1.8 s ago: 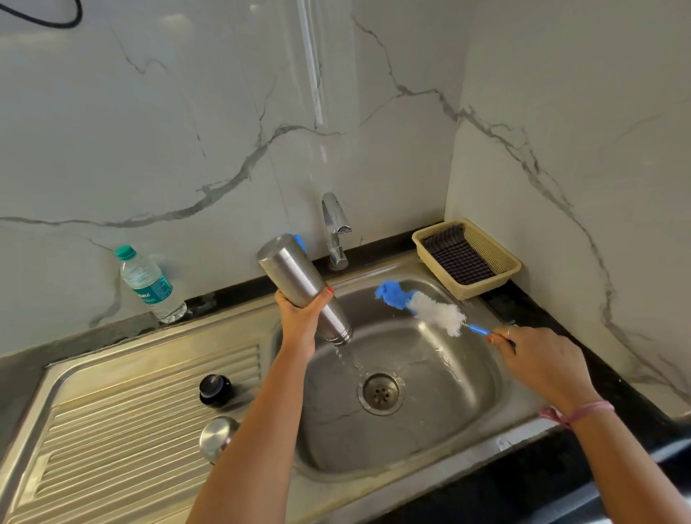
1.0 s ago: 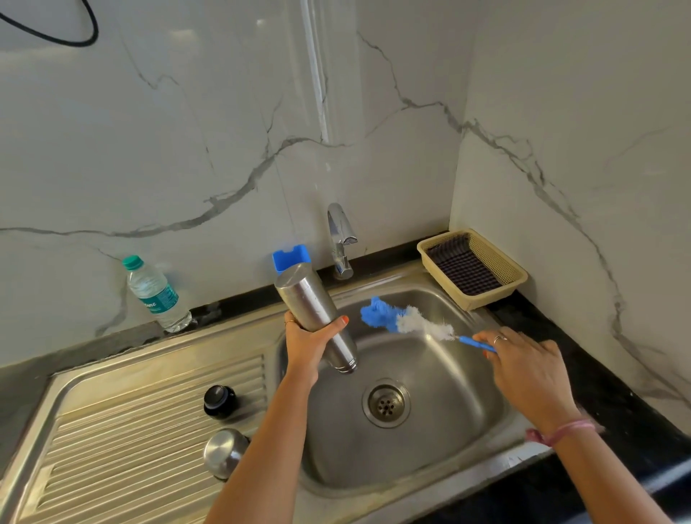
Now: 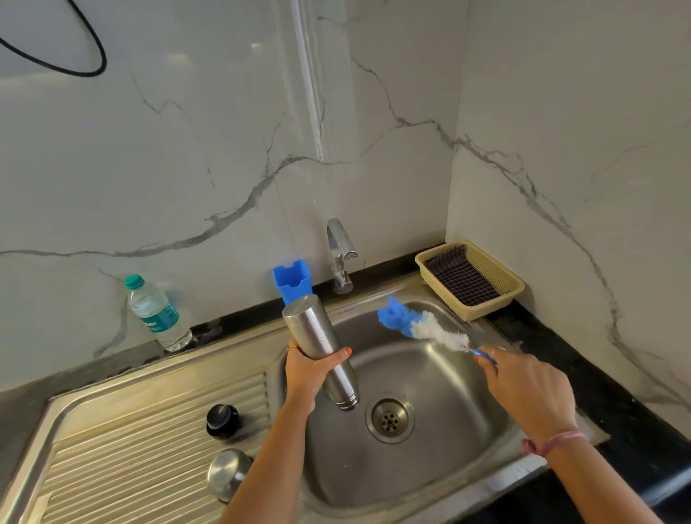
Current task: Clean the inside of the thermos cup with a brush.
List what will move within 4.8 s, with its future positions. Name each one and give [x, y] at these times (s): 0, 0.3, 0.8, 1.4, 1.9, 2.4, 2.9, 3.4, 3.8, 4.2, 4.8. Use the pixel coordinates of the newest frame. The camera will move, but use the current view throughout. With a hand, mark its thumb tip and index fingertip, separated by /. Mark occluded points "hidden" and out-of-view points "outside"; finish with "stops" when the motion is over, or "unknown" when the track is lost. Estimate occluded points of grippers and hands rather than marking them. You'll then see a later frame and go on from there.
stainless steel thermos: [321, 351] [339, 345] [363, 312] [366, 305] [374, 305] [373, 303] [368, 306] [364, 322] [352, 353] [351, 364] [346, 368]
blue and white bottle brush: [439, 334] [447, 329] [441, 331] [443, 335] [430, 333] [435, 336] [435, 336] [434, 336] [436, 319] [406, 329] [422, 330]
left hand: [351, 354]/[313, 333] [363, 352]/[327, 322] [386, 322]/[347, 284] [386, 309]/[343, 270] [393, 314]/[364, 273] [392, 307]/[359, 277] [387, 308]/[349, 280] [383, 329]/[344, 290] [372, 365]/[340, 326] [373, 374]/[344, 335] [365, 378]/[339, 336]
right hand: [482, 351]/[485, 352] [486, 345]/[489, 352] [472, 338]/[473, 339] [470, 341]/[472, 340] [454, 338]/[458, 336] [459, 341]/[464, 342] [459, 340]/[463, 341] [462, 345]/[465, 349] [466, 350]/[465, 339] [442, 354]/[423, 339] [455, 342]/[440, 331]

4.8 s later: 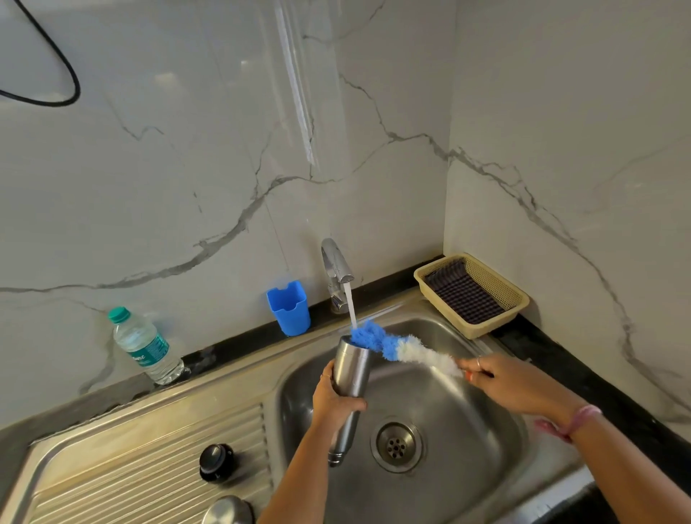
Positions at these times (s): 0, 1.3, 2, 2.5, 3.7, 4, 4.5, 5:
stainless steel thermos: [347, 397] [357, 401] [351, 388] [354, 388] [352, 389] [351, 391] [347, 369] [359, 371]
blue and white bottle brush: [425, 355] [408, 335] [421, 330] [410, 327] [404, 330] [405, 329] [427, 343] [378, 359]
left hand: [368, 408]/[338, 362] [380, 409]/[351, 363] [374, 394]/[342, 354] [376, 395]/[347, 354] [377, 391]/[348, 354] [375, 393]/[349, 355] [363, 361]/[335, 348] [370, 370]/[349, 354]
right hand: [462, 368]/[445, 356] [449, 340]/[442, 345] [457, 332]/[438, 323] [444, 336]/[425, 325] [440, 341]/[421, 326] [439, 340]/[420, 327] [461, 378]/[451, 369] [400, 387]/[390, 381]

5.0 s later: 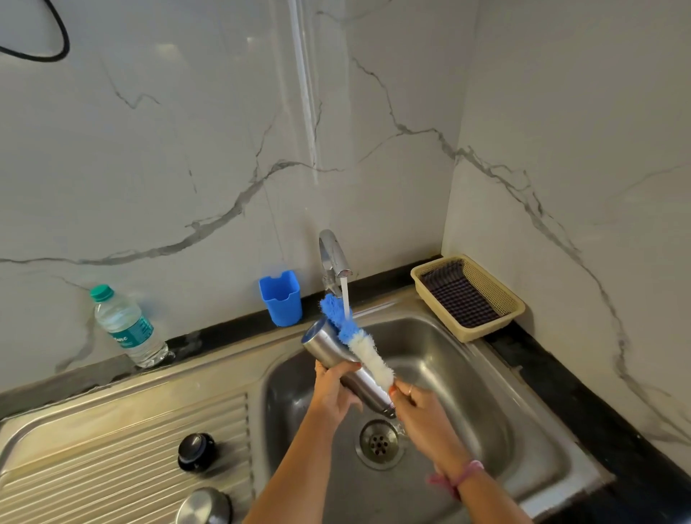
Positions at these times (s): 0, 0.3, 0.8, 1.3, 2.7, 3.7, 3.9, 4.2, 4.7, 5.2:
stainless steel thermos: [349, 367] [332, 362] [332, 363] [329, 357] [355, 359] [357, 359] [353, 352] [357, 353] [355, 350] [361, 356]
blue and white bottle brush: [370, 358] [385, 384] [385, 387] [386, 377] [404, 382] [380, 357] [402, 378] [383, 367] [412, 384] [426, 380]
left hand: [361, 367]/[339, 349] [336, 361]/[323, 353] [339, 375]/[326, 355] [336, 370]/[321, 347] [361, 373]/[347, 348] [358, 338]/[354, 333] [347, 336]/[332, 332] [350, 346]/[338, 335] [354, 346]/[336, 330] [350, 362]/[333, 336]
right hand: [391, 388]/[381, 380] [406, 417]/[391, 410] [407, 421]/[393, 411] [406, 412]/[393, 402] [425, 413]/[411, 409] [401, 391]/[391, 395] [420, 408]/[406, 404] [404, 400]/[394, 390] [430, 417]/[418, 406] [438, 407]/[431, 394]

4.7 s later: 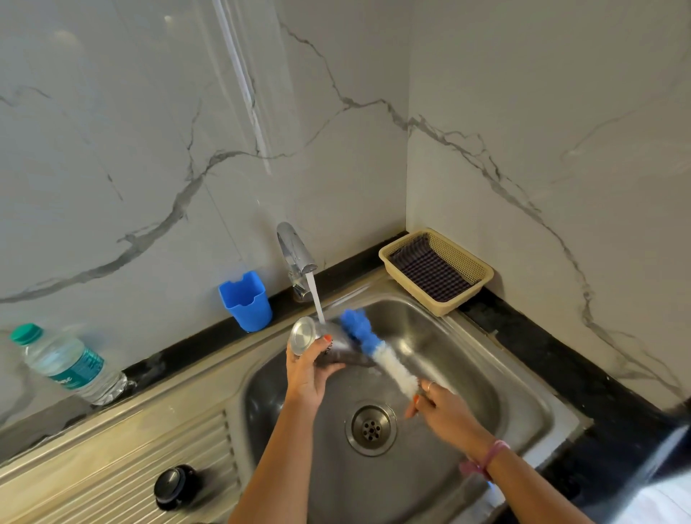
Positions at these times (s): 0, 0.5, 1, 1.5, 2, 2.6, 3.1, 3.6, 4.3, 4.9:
blue and white bottle brush: [395, 368] [409, 361] [398, 352] [380, 355] [363, 355] [384, 364] [367, 358] [361, 366] [370, 363] [356, 357]
left hand: [331, 341]/[311, 327] [330, 357]/[308, 333] [335, 353]/[314, 329] [334, 349]/[315, 328] [326, 336]/[310, 325] [332, 340]/[305, 333] [332, 340]/[312, 331] [298, 339]/[294, 343] [319, 336]/[302, 338] [305, 334]/[303, 340]
right hand: [417, 398]/[404, 389] [424, 386]/[415, 374] [415, 376]/[404, 366] [396, 380]/[384, 384] [379, 381]/[368, 379] [399, 387]/[389, 384] [384, 384]/[374, 374] [383, 395]/[372, 392] [388, 391]/[377, 391] [376, 383]/[367, 379]

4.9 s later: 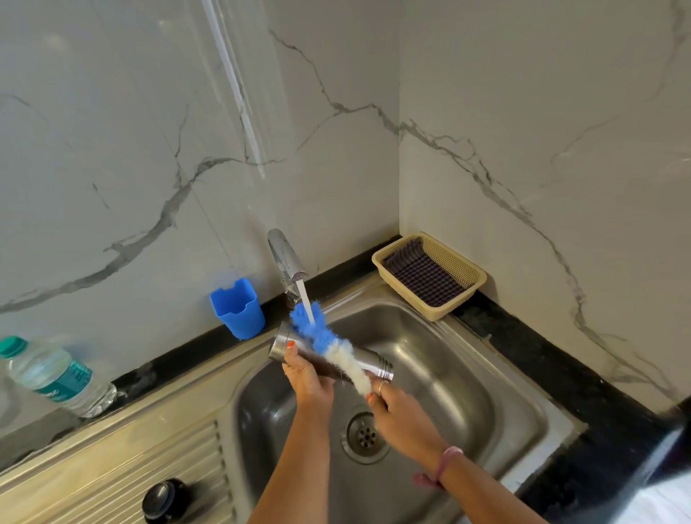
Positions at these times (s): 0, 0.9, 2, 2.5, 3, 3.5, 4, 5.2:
stainless steel thermos: [328, 357] [334, 358] [342, 364] [337, 369] [337, 365] [339, 361] [337, 355] [344, 357]
blue and white bottle brush: [349, 364] [363, 340] [366, 339] [371, 352] [362, 342] [364, 340] [360, 335] [363, 334]
left hand: [297, 341]/[296, 346] [295, 335]/[309, 341] [304, 338]/[320, 342] [311, 340]/[314, 348] [299, 343]/[317, 342] [298, 342]/[317, 343] [299, 334]/[317, 338] [308, 326]/[326, 329]
right hand: [369, 391]/[360, 386] [387, 355]/[377, 343] [392, 356]/[378, 337] [398, 369]/[385, 351] [390, 360]/[384, 356] [390, 360]/[382, 349] [388, 353]/[376, 337] [390, 351]/[377, 334]

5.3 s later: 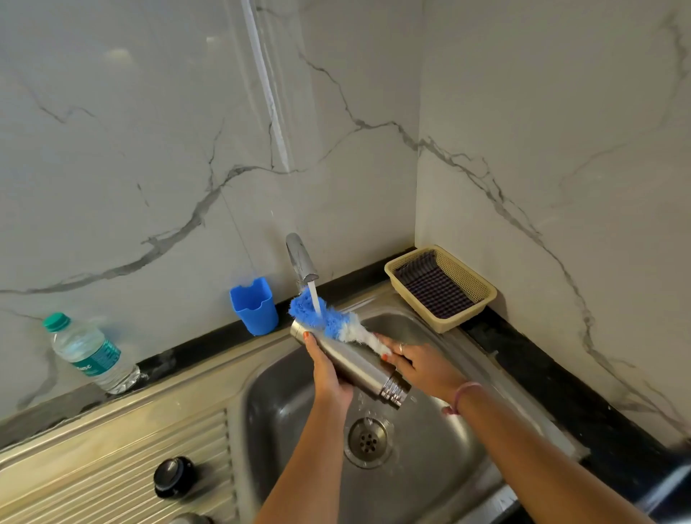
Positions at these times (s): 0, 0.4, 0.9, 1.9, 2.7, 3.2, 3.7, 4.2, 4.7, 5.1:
stainless steel thermos: [349, 362] [343, 361] [336, 363] [312, 356] [342, 360] [313, 356] [283, 353] [274, 373] [270, 363] [268, 364]
blue and white bottle brush: [362, 336] [384, 357] [385, 367] [384, 378] [360, 334] [385, 369] [381, 374] [368, 377] [352, 425] [404, 396]
left hand: [315, 331]/[334, 335] [312, 333]/[330, 337] [312, 335]/[323, 342] [290, 335]/[310, 340] [314, 336]/[332, 342] [307, 341]/[303, 347] [288, 342]/[266, 353] [276, 355]/[263, 379] [265, 344]/[262, 368] [267, 349]/[259, 372]
right hand: [386, 354]/[376, 335] [409, 376]/[393, 352] [407, 387]/[396, 365] [411, 399]/[396, 371] [380, 356]/[374, 346] [401, 391]/[396, 394] [410, 397]/[391, 363] [401, 413]/[375, 364] [393, 455]/[362, 418] [431, 415]/[415, 383]

